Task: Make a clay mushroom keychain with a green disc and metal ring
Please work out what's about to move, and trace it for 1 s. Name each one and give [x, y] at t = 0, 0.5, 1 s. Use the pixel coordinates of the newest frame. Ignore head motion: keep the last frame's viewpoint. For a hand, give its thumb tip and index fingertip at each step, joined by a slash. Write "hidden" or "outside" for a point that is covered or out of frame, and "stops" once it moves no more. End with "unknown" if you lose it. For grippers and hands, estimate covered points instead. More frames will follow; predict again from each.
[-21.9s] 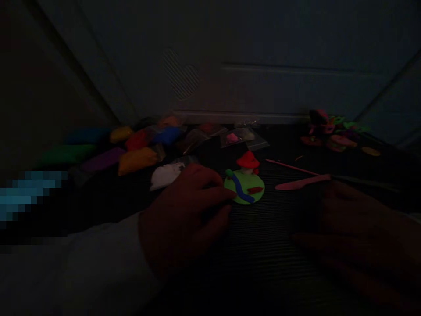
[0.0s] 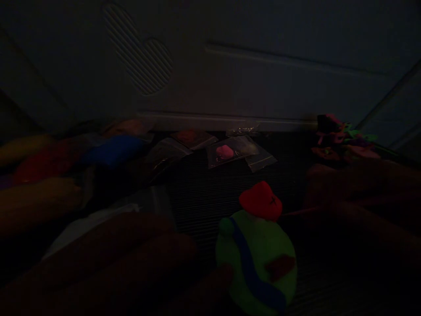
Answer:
thin pink sculpting tool: [335, 205] [358, 181] [386, 185]
right hand: [322, 214]/[315, 219] [327, 194]/[327, 196] [342, 202]/[337, 209]

